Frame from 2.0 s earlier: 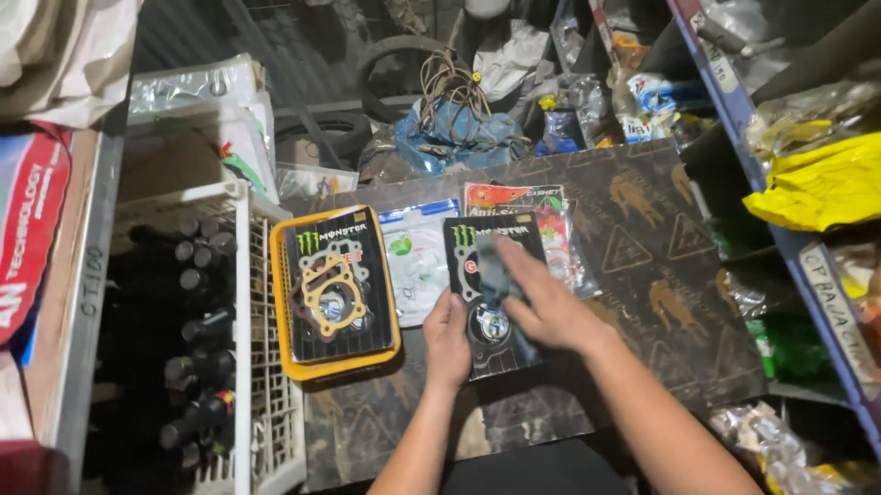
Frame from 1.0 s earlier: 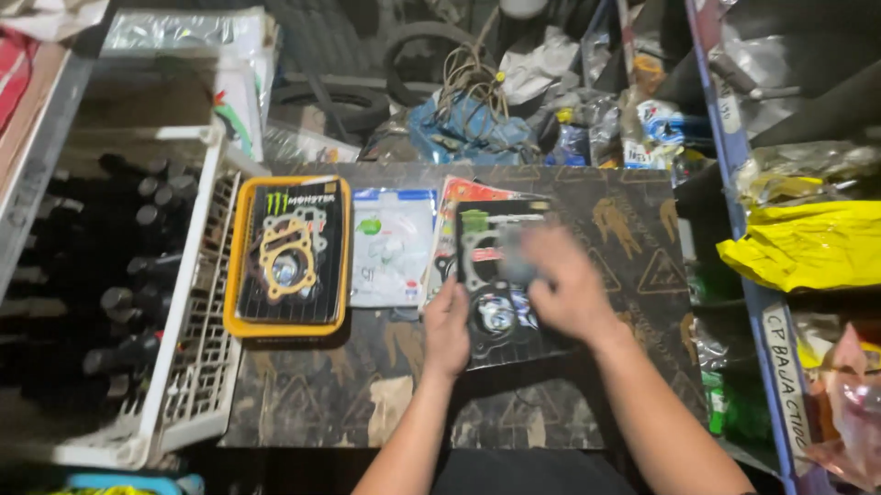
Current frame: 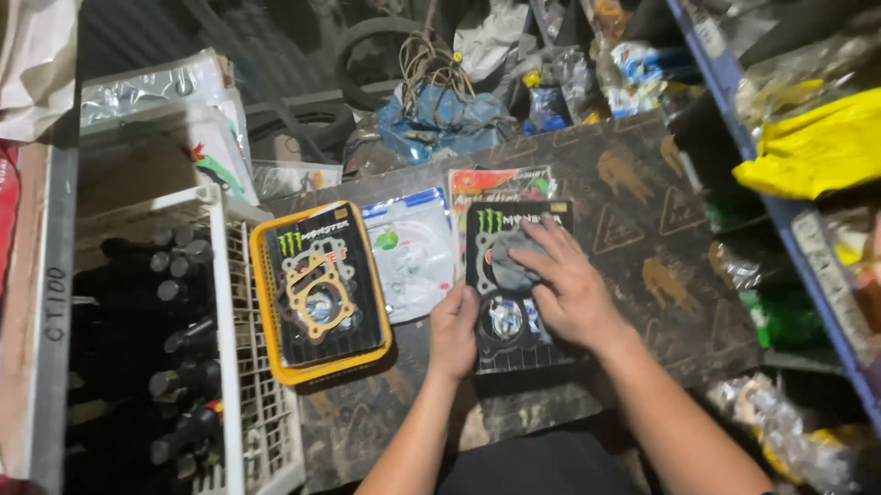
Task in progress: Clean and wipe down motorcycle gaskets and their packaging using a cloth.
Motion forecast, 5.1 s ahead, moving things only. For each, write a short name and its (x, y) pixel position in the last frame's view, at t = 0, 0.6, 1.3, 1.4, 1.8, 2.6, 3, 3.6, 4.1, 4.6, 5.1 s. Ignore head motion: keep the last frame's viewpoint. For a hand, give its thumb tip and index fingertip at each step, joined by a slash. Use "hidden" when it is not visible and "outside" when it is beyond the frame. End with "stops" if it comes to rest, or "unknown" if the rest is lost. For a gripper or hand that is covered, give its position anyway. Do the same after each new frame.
black Monster gasket pack: (523, 286) (579, 279) (518, 284) (507, 271) (547, 270) (532, 276) (478, 278) (560, 277) (571, 279) (512, 271) (557, 270)
small grey cloth: (515, 260) (570, 247) (512, 258) (487, 290) (548, 263) (497, 253) (452, 302) (517, 271) (557, 243) (486, 289) (541, 235)
left hand: (472, 291)/(484, 273) (526, 293)/(536, 275) (469, 289)/(483, 274) (454, 276)/(469, 260) (497, 281)/(507, 266) (479, 285)/(492, 268) (427, 282)/(443, 264) (526, 294)/(529, 277) (513, 290)/(528, 277) (457, 273)/(475, 260) (503, 280)/(509, 266)
right hand: (535, 281)/(511, 254) (592, 262)/(569, 233) (506, 288)/(510, 246) (497, 323)/(485, 279) (562, 288)/(539, 256) (511, 269)/(500, 245) (457, 329)/(447, 294) (534, 293)/(517, 265) (575, 260)/(561, 239) (497, 310)/(476, 296) (559, 258)/(544, 240)

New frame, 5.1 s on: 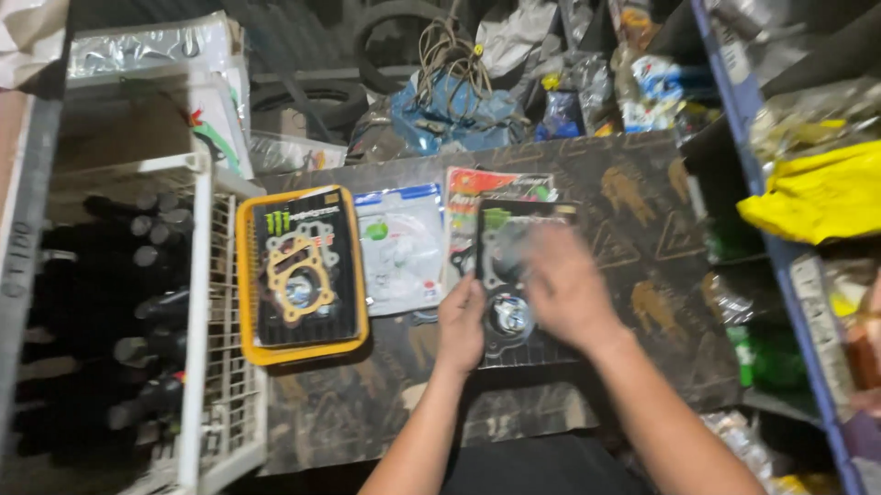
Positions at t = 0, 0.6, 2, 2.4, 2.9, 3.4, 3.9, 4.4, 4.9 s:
black Monster gasket pack: (530, 282) (547, 282) (554, 272) (492, 267) (498, 286) (543, 261) (509, 265) (495, 276) (537, 261)
small grey cloth: (513, 246) (542, 253) (520, 254) (471, 300) (485, 250) (546, 256) (482, 284) (497, 235) (519, 269)
left hand: (475, 288)/(482, 273) (494, 287)/(501, 268) (504, 283)/(512, 261) (440, 282)/(450, 264) (447, 285)/(455, 269) (489, 264)/(498, 244) (457, 267)/(468, 249) (445, 274)/(457, 255) (486, 273)/(492, 254)
right hand: (530, 271)/(516, 252) (559, 267)/(548, 231) (520, 283)/(506, 258) (483, 328)/(461, 311) (488, 278)/(478, 259) (562, 279)/(546, 267) (493, 316)/(475, 301) (499, 267)/(491, 233) (540, 293)/(519, 275)

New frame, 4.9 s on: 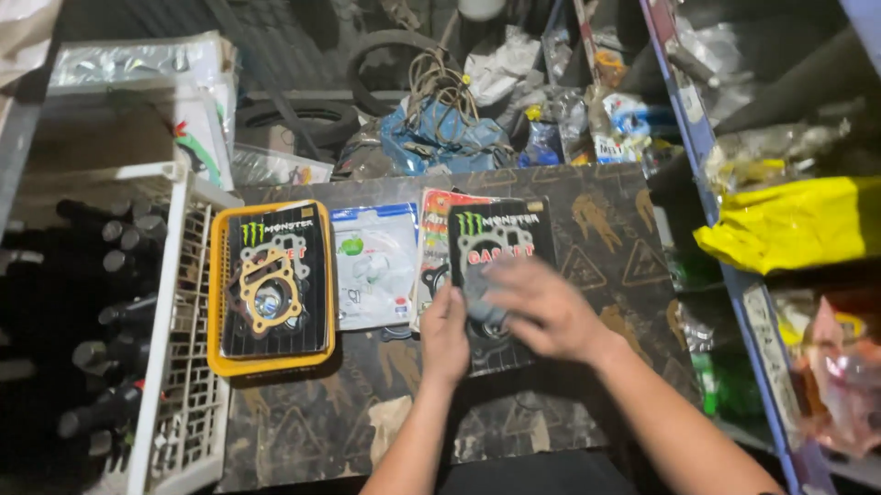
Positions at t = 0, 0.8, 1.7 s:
black Monster gasket pack: (505, 285) (449, 286) (525, 285)
small grey cloth: (483, 293) (409, 291) (489, 283)
left hand: (455, 294)/(463, 275) (395, 286)/(410, 267) (477, 298)/(481, 287)
right hand: (503, 318)/(483, 298) (413, 323)/(405, 293) (510, 324)/(495, 289)

